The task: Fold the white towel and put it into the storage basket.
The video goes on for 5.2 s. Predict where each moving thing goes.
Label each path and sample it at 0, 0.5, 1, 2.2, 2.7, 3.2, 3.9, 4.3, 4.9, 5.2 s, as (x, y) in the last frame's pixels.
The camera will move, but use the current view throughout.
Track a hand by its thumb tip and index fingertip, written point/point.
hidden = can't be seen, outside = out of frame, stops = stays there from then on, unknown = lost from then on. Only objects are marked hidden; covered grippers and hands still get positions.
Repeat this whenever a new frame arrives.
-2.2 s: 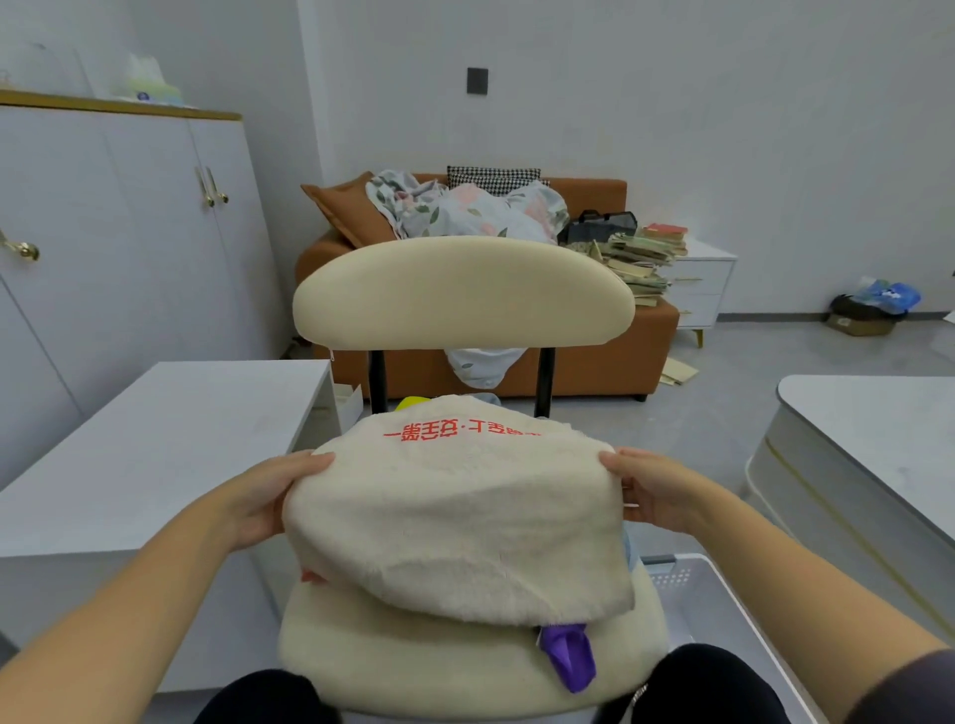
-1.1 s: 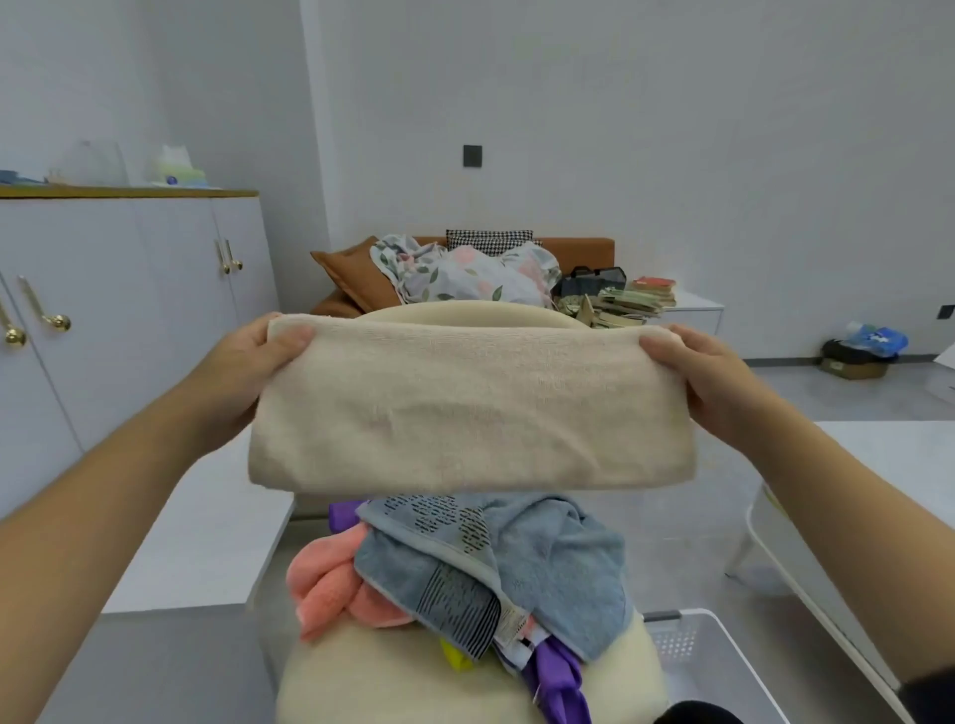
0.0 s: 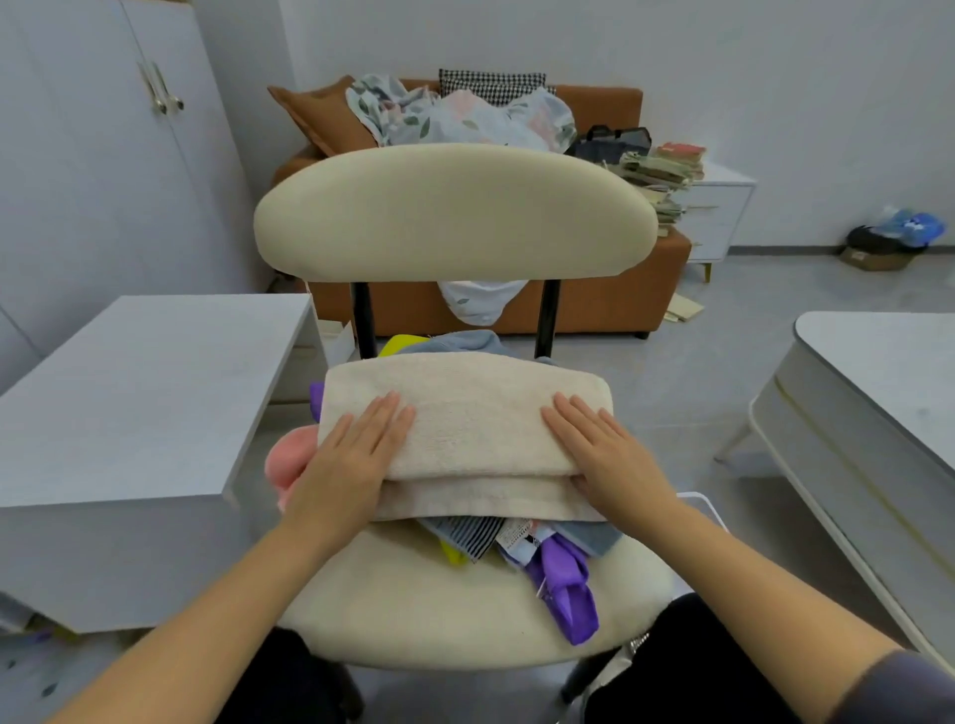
cream-white towel with red lettering: (467, 433) (469, 443) (471, 444) (466, 447) (470, 439) (471, 401) (508, 158) (508, 294) (507, 333) (516, 334)
left hand: (366, 463)/(404, 407) (327, 490)/(376, 443) (435, 414)/(441, 355) (457, 515)/(474, 528) (448, 481)/(445, 467) (378, 290)/(348, 275) (414, 208)/(379, 106) (400, 198)/(416, 176) (399, 258)/(431, 238) (408, 240)/(442, 217)
right hand: (590, 481)/(554, 421) (575, 499)/(556, 445) (506, 424)/(494, 369) (467, 379)/(485, 380) (466, 348)/(494, 367) (560, 303)/(536, 264) (604, 209)/(643, 78) (590, 209)/(585, 154) (588, 266)/(570, 247) (577, 251)/(558, 233)

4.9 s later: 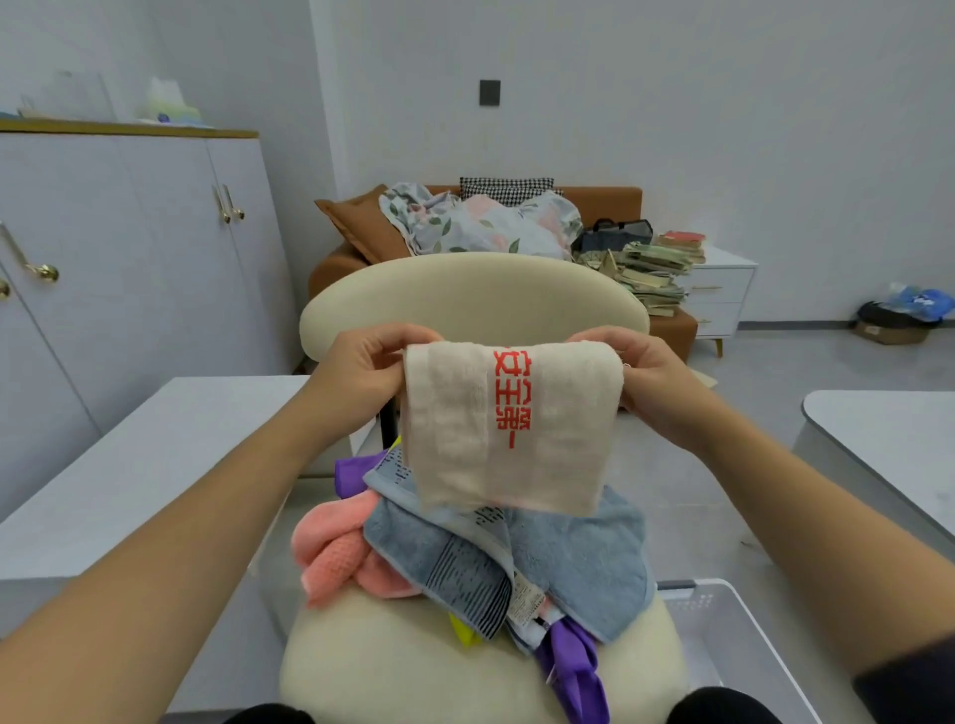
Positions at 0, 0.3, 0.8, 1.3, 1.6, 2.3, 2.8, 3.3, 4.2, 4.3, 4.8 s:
cream-white towel with red lettering: (510, 425) (518, 427) (491, 491) (497, 431) (491, 430) (514, 463) (505, 511) (516, 496) (518, 450) (543, 449) (555, 446)
left hand: (421, 362)/(447, 348) (428, 349)/(456, 331) (446, 440)/(465, 448) (441, 371)/(413, 295) (424, 368)/(420, 358) (475, 447)/(470, 394) (470, 471)/(456, 461) (459, 486)/(421, 471) (474, 370)/(479, 378) (500, 398)/(510, 412) (507, 422)/(510, 425)
right hand: (579, 366)/(562, 352) (568, 355)/(551, 342) (551, 448)/(534, 455) (564, 364)/(576, 316) (549, 378)/(550, 357) (570, 450)/(565, 434) (558, 457)/(547, 442) (575, 441)/(580, 432) (563, 433)/(549, 441) (580, 409)/(563, 423) (594, 453)/(582, 433)

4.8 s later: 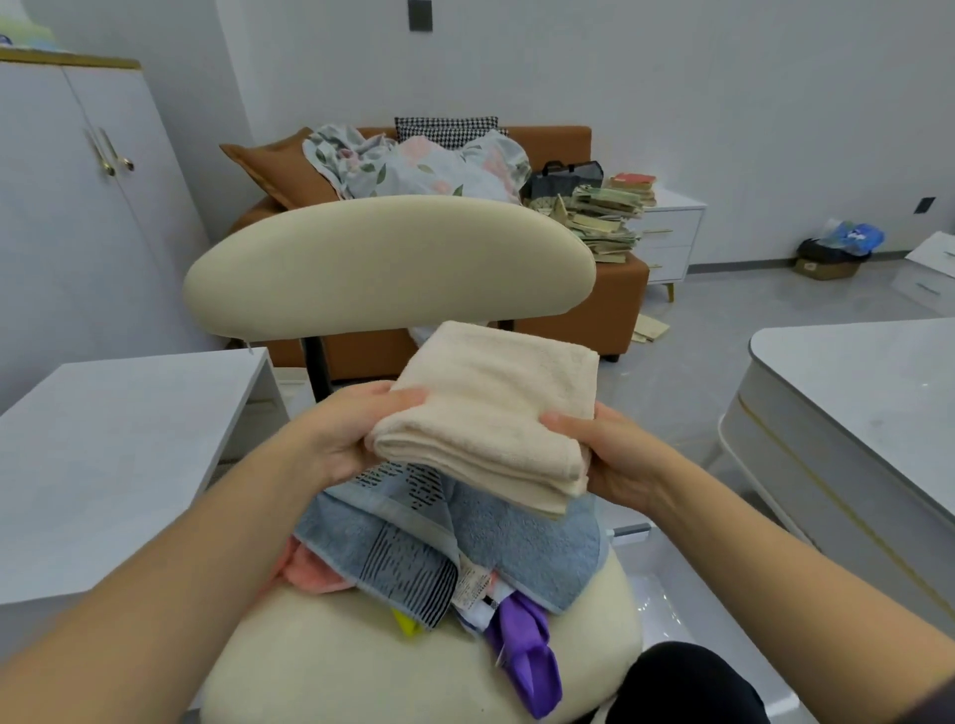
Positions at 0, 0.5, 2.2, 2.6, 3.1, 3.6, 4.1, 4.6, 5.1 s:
cream-white towel with red lettering: (492, 413) (572, 388) (648, 605) (643, 607) (642, 610) (642, 611) (714, 581) (689, 478) (428, 446)
left hand: (434, 391)/(442, 393) (509, 366)/(501, 337) (638, 632)/(615, 608) (637, 658)/(640, 623) (630, 671)/(631, 646) (627, 655)/(630, 645) (692, 541)/(692, 505) (698, 410)/(688, 404) (385, 404)/(376, 397)
right hand: (536, 418)/(523, 397) (628, 388)/(595, 374) (663, 641)/(658, 636) (659, 639)/(657, 648) (681, 653)/(677, 635) (665, 628)/(668, 634) (730, 567)/(733, 549) (748, 488)/(723, 447) (462, 365)/(466, 350)

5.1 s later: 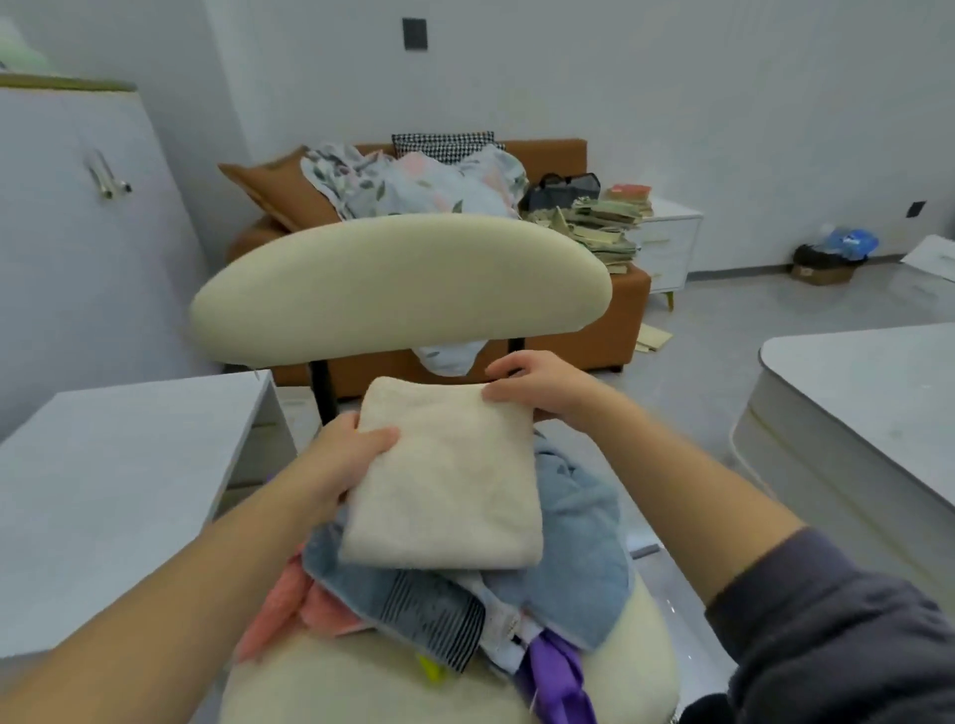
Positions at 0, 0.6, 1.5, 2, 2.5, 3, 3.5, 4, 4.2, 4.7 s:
cream-white towel with red lettering: (446, 475) (440, 454) (436, 482) (435, 573) (440, 526) (440, 515) (433, 517) (437, 517) (437, 517) (446, 447)
left hand: (400, 432)/(390, 424) (394, 399)/(387, 390) (394, 498)/(407, 431) (381, 686)/(375, 691) (353, 514)/(362, 534) (380, 500)/(351, 487) (381, 423)/(345, 403) (363, 577)/(404, 519) (378, 585)/(418, 524) (380, 428)/(387, 422)
right hand: (480, 389)/(482, 372) (490, 392)/(496, 382) (489, 468)/(473, 434) (513, 662)/(497, 656) (515, 510)/(514, 539) (506, 504)/(520, 471) (486, 505)/(468, 466) (530, 572)/(472, 522) (514, 588)/(475, 519) (521, 478)/(507, 432)

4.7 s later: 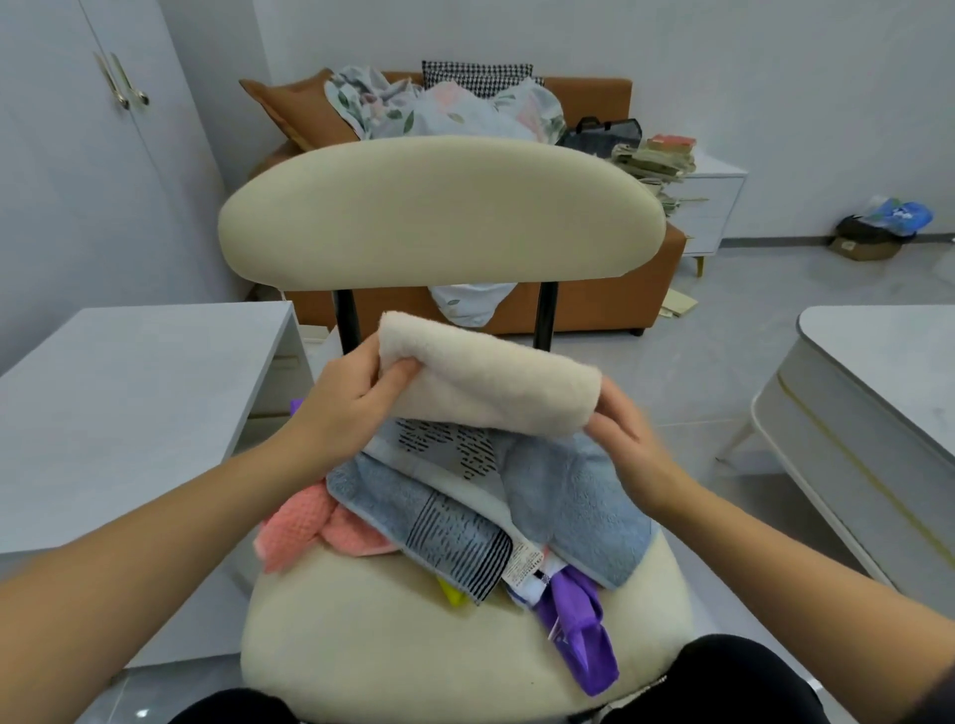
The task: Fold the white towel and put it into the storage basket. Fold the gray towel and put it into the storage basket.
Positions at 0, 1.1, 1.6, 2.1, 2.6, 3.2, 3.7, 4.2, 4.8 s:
cream-white towel with red lettering: (486, 378) (468, 407) (487, 390) (720, 420) (797, 547) (704, 565) (678, 566) (666, 559) (714, 559)
left hand: (420, 352)/(428, 346) (404, 360)/(387, 375) (463, 347)/(451, 338) (679, 387)/(699, 339) (778, 522)/(751, 512) (695, 551)/(678, 533) (652, 564)/(655, 543) (635, 592)/(650, 565) (690, 545)/(682, 546)
right hand: (562, 415)/(549, 368) (533, 375)/(530, 393) (541, 391)/(538, 400) (767, 428)/(736, 380) (833, 528)/(841, 496) (711, 575)/(711, 567) (664, 587)/(667, 579) (665, 592)/(669, 589) (701, 605)/(706, 605)

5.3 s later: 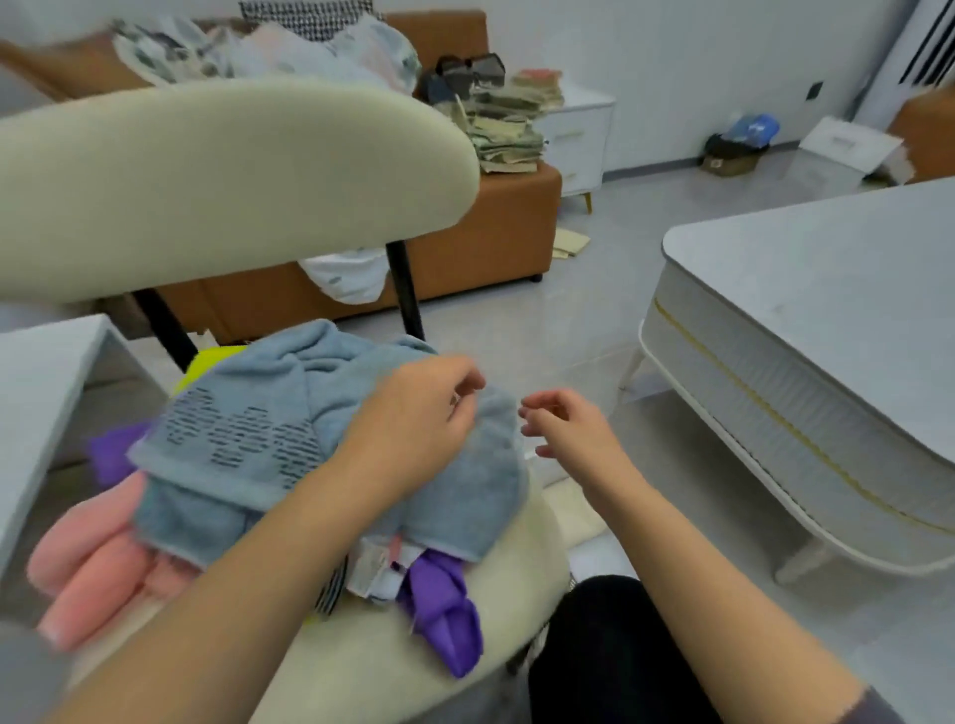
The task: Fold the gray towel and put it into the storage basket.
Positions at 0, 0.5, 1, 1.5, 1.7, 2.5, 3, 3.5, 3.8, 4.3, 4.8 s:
gray-blue towel with dark stripes: (321, 433) (384, 452) (380, 432) (387, 401) (380, 399) (378, 409) (354, 266) (378, 186) (346, 118) outside outside
left hand: (471, 392)/(483, 382) (261, 450)/(263, 442) (138, 417)/(147, 428) (207, 409)/(211, 428) (195, 423)/(193, 438) (203, 431)/(237, 414) outside outside unknown
right hand: (527, 416)/(521, 406) (324, 431)/(305, 404) (326, 441)/(308, 414) (220, 518)/(203, 466) (203, 496)/(218, 474) (291, 405)/(285, 406) outside outside unknown

